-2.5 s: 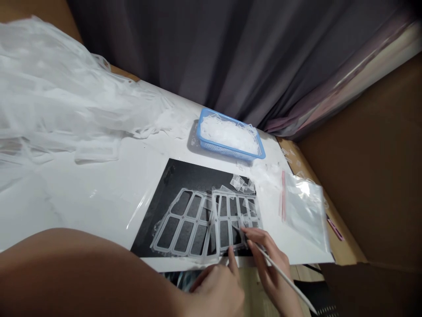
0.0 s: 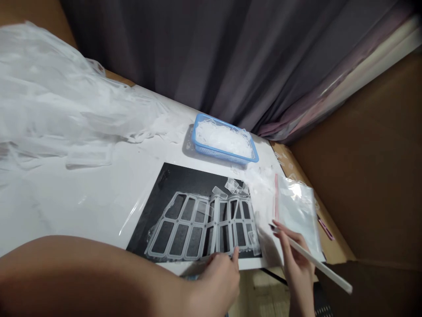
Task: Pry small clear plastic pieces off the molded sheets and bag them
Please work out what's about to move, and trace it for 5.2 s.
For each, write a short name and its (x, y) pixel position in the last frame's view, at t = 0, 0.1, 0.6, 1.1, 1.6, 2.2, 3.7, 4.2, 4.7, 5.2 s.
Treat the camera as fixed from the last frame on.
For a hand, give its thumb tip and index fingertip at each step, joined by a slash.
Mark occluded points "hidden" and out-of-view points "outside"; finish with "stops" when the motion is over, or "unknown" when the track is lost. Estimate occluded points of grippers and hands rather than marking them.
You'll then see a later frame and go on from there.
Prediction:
white-handled craft knife: (309, 256) (297, 260) (282, 260) (296, 257) (303, 240) (286, 261) (282, 293) (291, 280) (289, 283) (282, 299)
left hand: (224, 283)/(233, 275) (226, 282)/(231, 272) (226, 274)/(222, 269) (227, 274)/(219, 274) (222, 272)/(218, 267) (235, 275)/(238, 260) (232, 270)/(241, 256) (234, 269)/(237, 258) (235, 269)/(239, 257) (234, 269)/(240, 256)
right hand: (281, 236)/(277, 228) (270, 243)/(264, 236) (258, 250)/(253, 251) (269, 236)/(265, 225) (282, 221)/(279, 218) (262, 255)/(257, 257) (258, 265)/(249, 250) (260, 265)/(252, 253) (260, 265)/(251, 256) (257, 259)/(249, 250)

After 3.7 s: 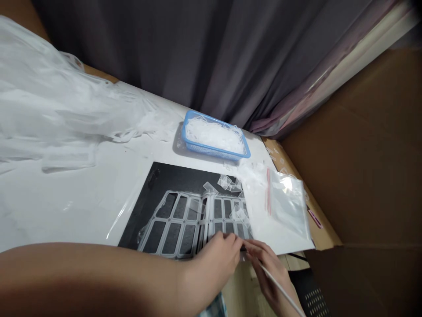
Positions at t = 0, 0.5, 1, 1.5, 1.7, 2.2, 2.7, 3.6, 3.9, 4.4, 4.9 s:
white-handled craft knife: (274, 281) (281, 268) (279, 271) (274, 287) (283, 268) (286, 233) (269, 232) (267, 228) (265, 231) (262, 240) (291, 211)
left hand: (227, 264)/(235, 250) (228, 263)/(231, 252) (230, 263)/(233, 251) (228, 263)/(234, 250) (226, 265)/(231, 252) (233, 260)/(237, 248) (234, 257)/(234, 248) (223, 259)/(236, 238) (223, 260)/(238, 238) (224, 259)/(237, 236) (224, 264)/(235, 238)
right hand: (250, 257)/(241, 244) (252, 257)/(244, 246) (252, 257)/(244, 249) (250, 252)/(242, 244) (263, 239)/(256, 227) (263, 221)/(259, 220) (251, 227)/(243, 221) (249, 223)/(242, 219) (247, 224)/(241, 221) (246, 226)/(237, 218) (276, 200)/(271, 193)

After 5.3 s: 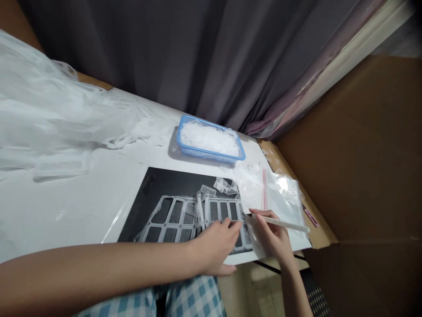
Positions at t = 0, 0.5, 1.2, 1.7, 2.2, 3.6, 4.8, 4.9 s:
white-handled craft knife: (277, 222) (269, 226) (265, 241) (271, 238) (270, 234) (292, 238) (281, 287) (279, 287)
left hand: (239, 270)/(233, 232) (239, 270)/(240, 224) (238, 270)/(239, 223) (238, 271)/(239, 225) (237, 271)/(239, 225) (241, 269)/(240, 225) (236, 269)/(238, 252) (236, 268)/(238, 251)
right hand: (259, 216)/(254, 212) (253, 222)/(247, 219) (250, 228)/(242, 220) (254, 229)/(247, 224) (253, 227)/(247, 224) (270, 227)/(265, 222) (256, 258)/(249, 250) (254, 255)/(247, 247)

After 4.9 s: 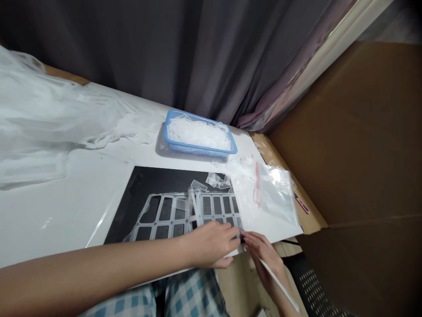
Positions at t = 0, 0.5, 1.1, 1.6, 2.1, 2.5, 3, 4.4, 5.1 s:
white-handled craft knife: (272, 274) (279, 256) (276, 254) (269, 280) (270, 251) (267, 235) (284, 226) (266, 259) (264, 269)
left hand: (231, 261)/(233, 244) (231, 262)/(233, 242) (231, 262)/(234, 242) (231, 261)/(234, 243) (230, 260)/(234, 242) (230, 261)/(233, 243) (231, 260)/(235, 241) (234, 258)/(237, 233) (233, 258)/(235, 237)
right hand: (248, 246)/(241, 239) (255, 244)/(247, 237) (253, 244)/(245, 238) (248, 247)/(240, 236) (252, 230)/(242, 221) (252, 218)/(244, 210) (260, 222)/(257, 229) (247, 241)/(242, 239) (247, 244)/(239, 234)

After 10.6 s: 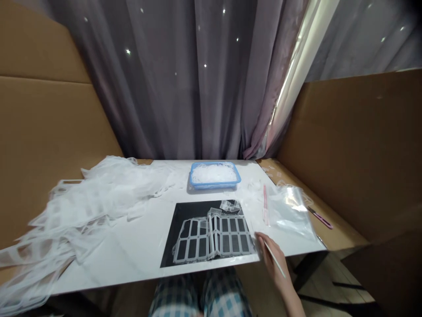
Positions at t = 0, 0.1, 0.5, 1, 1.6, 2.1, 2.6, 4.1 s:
white-handled craft knife: (273, 257) (272, 247) (273, 243) (281, 250) (287, 253) (201, 269) (198, 271) (201, 240)
right hand: (261, 241)/(256, 236) (263, 234)/(257, 226) (266, 227)/(262, 220) (272, 231)/(269, 226) (275, 225)/(267, 223) (183, 264)/(179, 266) (181, 268)/(176, 269) (187, 236)/(186, 239)

